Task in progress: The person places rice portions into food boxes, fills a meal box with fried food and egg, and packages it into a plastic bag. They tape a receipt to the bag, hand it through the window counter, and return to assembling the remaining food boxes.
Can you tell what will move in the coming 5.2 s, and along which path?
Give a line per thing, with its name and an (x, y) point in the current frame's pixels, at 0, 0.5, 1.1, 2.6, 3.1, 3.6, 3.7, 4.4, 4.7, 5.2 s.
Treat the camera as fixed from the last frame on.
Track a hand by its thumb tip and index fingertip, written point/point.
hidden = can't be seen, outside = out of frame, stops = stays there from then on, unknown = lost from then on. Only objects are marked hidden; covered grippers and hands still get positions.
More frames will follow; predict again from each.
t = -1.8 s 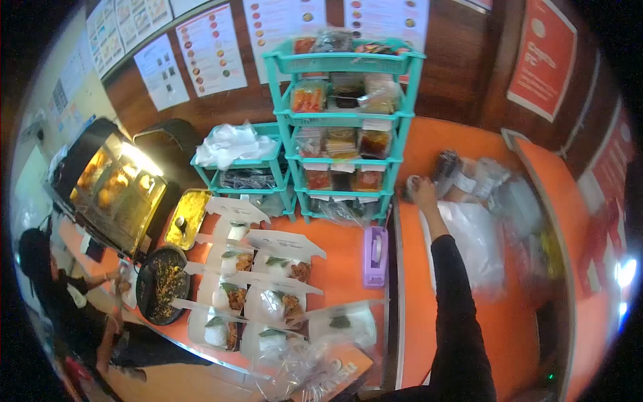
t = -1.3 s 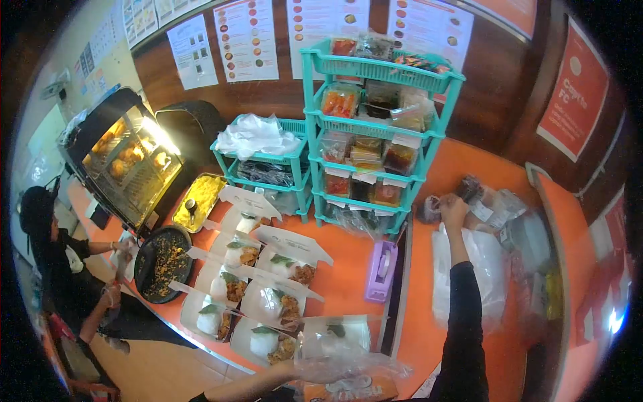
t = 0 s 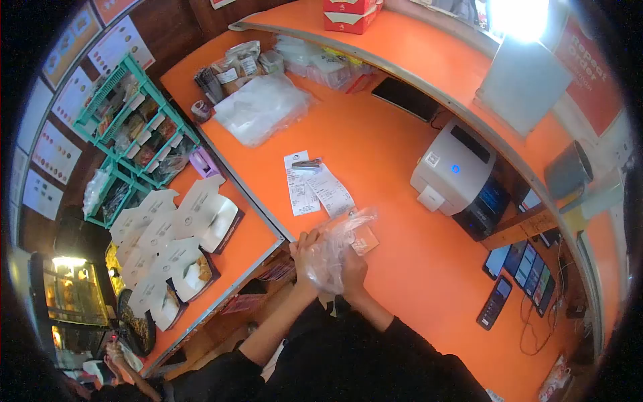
closed orange meal box: (347, 249) (337, 243) stops
small clear plastic bag: (332, 251) (322, 251) (317, 252) (322, 250) (320, 249) (319, 248) (320, 247) (333, 238) (324, 231) (324, 231)
white order sticker: (430, 199) (430, 199) (430, 199) (430, 199) (430, 199) (430, 199) (430, 199) (430, 199) (430, 199) (386, 166)
left hand: (332, 255)/(328, 240) (328, 255)/(325, 249) (332, 252)/(320, 246) (323, 252)/(323, 248) (332, 254)/(325, 250) (331, 252)/(324, 243) (329, 249)/(322, 238) (329, 249)/(326, 234) (272, 211)/(258, 204) (378, 202)/(378, 194)
right hand: (337, 256)/(340, 252) (337, 260)/(338, 248) (334, 255)/(337, 248) (341, 242)/(340, 238) (342, 242)/(340, 239) (340, 245)/(339, 241) (343, 243)/(339, 238) (341, 248)/(340, 239) (433, 213)/(437, 215) (393, 179)/(393, 176)

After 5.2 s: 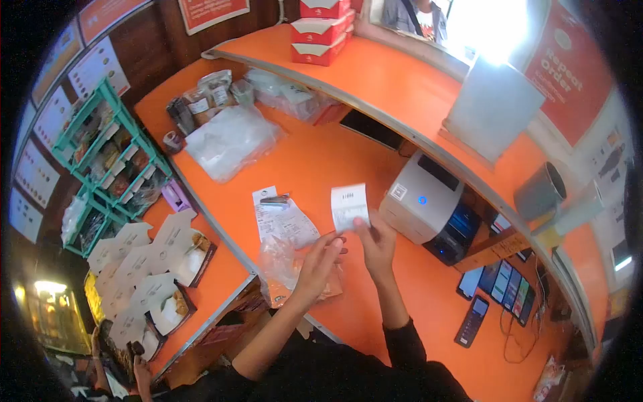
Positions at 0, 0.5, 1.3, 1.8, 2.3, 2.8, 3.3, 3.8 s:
white order sticker: (350, 206) (318, 281) stops
white sticker backing paper: (350, 208) (315, 275) (274, 298) (273, 300) (359, 240) (356, 220) stops
curled paper receipt: (298, 224) (298, 224) (298, 224) (298, 224) (298, 224) (296, 221) (296, 216) (312, 204)
left hand: (341, 244)/(341, 235) (322, 272)/(330, 272) (269, 297)/(273, 294) (269, 301)/(270, 293) (250, 280)/(256, 277) (295, 235)/(288, 211) (296, 239)/(284, 206) (287, 221)/(271, 199)
right hand: (356, 219)/(357, 216) (336, 284)/(335, 272) (312, 287)/(335, 271) (331, 278)/(344, 269) (360, 245)/(361, 240) (303, 226)/(294, 216) (307, 231)/(306, 211) (316, 199)/(321, 200)

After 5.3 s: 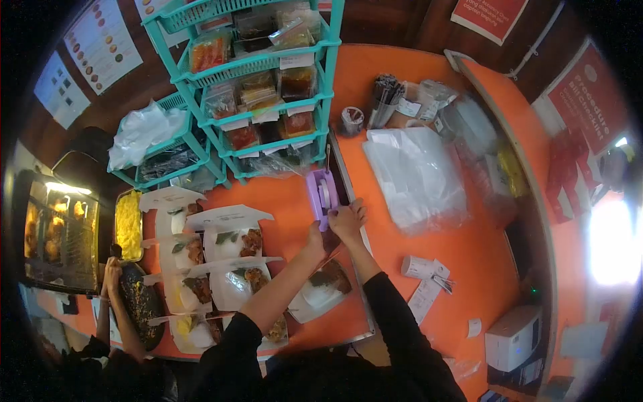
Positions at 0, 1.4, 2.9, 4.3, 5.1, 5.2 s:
closed orange meal box: (425, 371) (425, 371) (427, 372) (571, 279) (576, 280) (576, 280)
small clear plastic bag: (460, 370) (460, 370) (436, 365) (579, 273) stops
white sticker backing paper: (474, 328) (474, 328) (474, 328) (474, 328) (459, 298) (454, 292)
curled paper receipt: (419, 268) (419, 268) (398, 361) hidden hidden hidden
left hand: (319, 214)/(343, 224) (331, 231)/(329, 234) (413, 352)/(412, 347) (408, 362)/(415, 356) (441, 290)/(448, 281) (442, 289)/(447, 283)
right hand: (330, 212)/(337, 215) (357, 262)/(361, 267) (406, 392)/(409, 396) (593, 270)/(587, 272) (459, 307)/(465, 295) (455, 300)/(462, 288)

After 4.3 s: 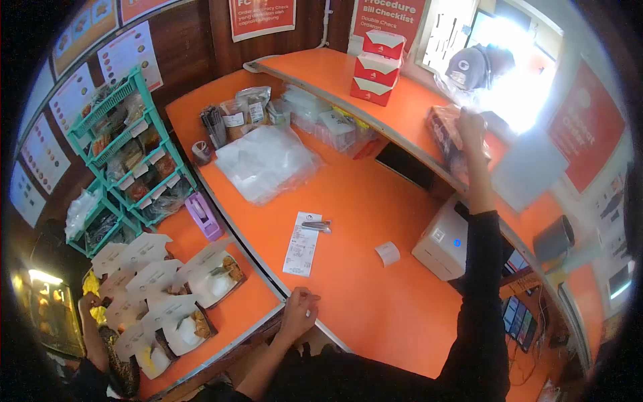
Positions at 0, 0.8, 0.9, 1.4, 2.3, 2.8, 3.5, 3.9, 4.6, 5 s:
closed orange meal box: (454, 139) (461, 134) (461, 134) (461, 134) (461, 134) (461, 134) (453, 124) (465, 119) stops
small clear plastic bag: (457, 126) (463, 124) (463, 124) (463, 124) (463, 124) (463, 124) (461, 115) (469, 111) stops
white sticker backing paper: (388, 253) (345, 232) (336, 230) (314, 226) hidden hidden hidden hidden hidden hidden
large clear plastic bag: hidden hidden hidden hidden (265, 151) (256, 126) (298, 240) (303, 222) (306, 217) (312, 245)
left hand: (316, 309)/(318, 299) (312, 231)/(312, 220) (311, 229)/(311, 221) (302, 236)/(299, 224) (256, 180)/(256, 170) (273, 182)/(258, 158) (306, 231)/(320, 207) (309, 226)/(324, 212) (294, 238)/(309, 215) (280, 273)/(292, 240)
right hand: (461, 106)/(463, 116) (342, 237)/(340, 224) (333, 233)/(334, 219) (320, 218)/(316, 213) (274, 172)/(273, 167) (279, 117)/(283, 120) (445, 130)/(463, 105) (443, 115)/(467, 103) (389, 112)/(401, 95) (376, 212)/(371, 198)

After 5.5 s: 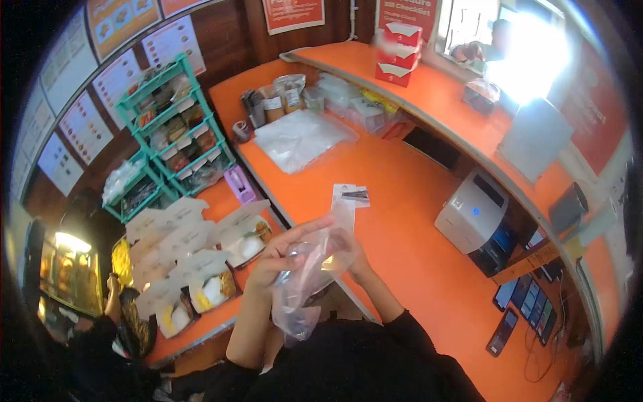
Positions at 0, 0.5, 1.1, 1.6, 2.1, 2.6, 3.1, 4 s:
large clear plastic bag: (309, 276) (341, 339) (329, 286) (300, 291) (332, 292) (352, 299) (390, 267) (416, 290)
left hand: (305, 263)/(325, 223) (281, 308)/(279, 296) (275, 306)/(266, 302) (234, 318)/(222, 312) (325, 302)/(309, 278) (291, 291)/(274, 266) (353, 270)/(356, 245) (364, 286)/(372, 275)
right hand: (331, 249)/(333, 227) (385, 311)/(384, 310) (410, 242)/(413, 236) (380, 227)/(402, 234) (356, 281)/(363, 271) (417, 296)/(404, 277) (426, 281)/(429, 258) (444, 316)/(455, 298)

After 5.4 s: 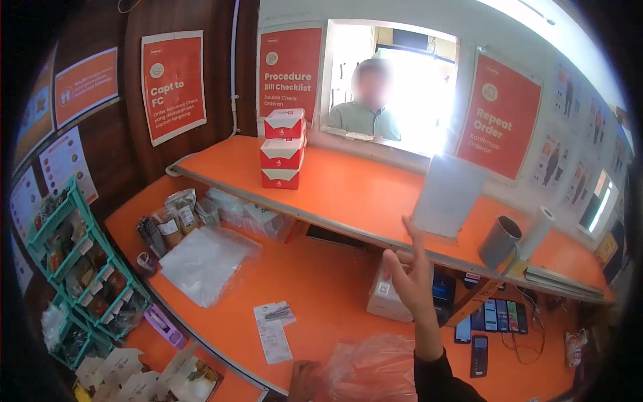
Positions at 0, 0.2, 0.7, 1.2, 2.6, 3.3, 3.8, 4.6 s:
large clear plastic bag: (367, 370) (370, 370) (383, 373) (393, 371) (393, 371) (393, 371) (393, 371) hidden
open box of rice and chicken: (196, 381) (196, 381) (196, 381) (196, 381) (196, 381) (196, 381) (182, 377) (128, 366)
left hand: (322, 374)/(319, 362) (319, 372)/(319, 364) (299, 382)/(307, 379) outside outside unknown
right hand: (390, 250)/(403, 222) (376, 312)/(371, 313) (382, 381)/(392, 358) (353, 383)/(354, 379) unknown

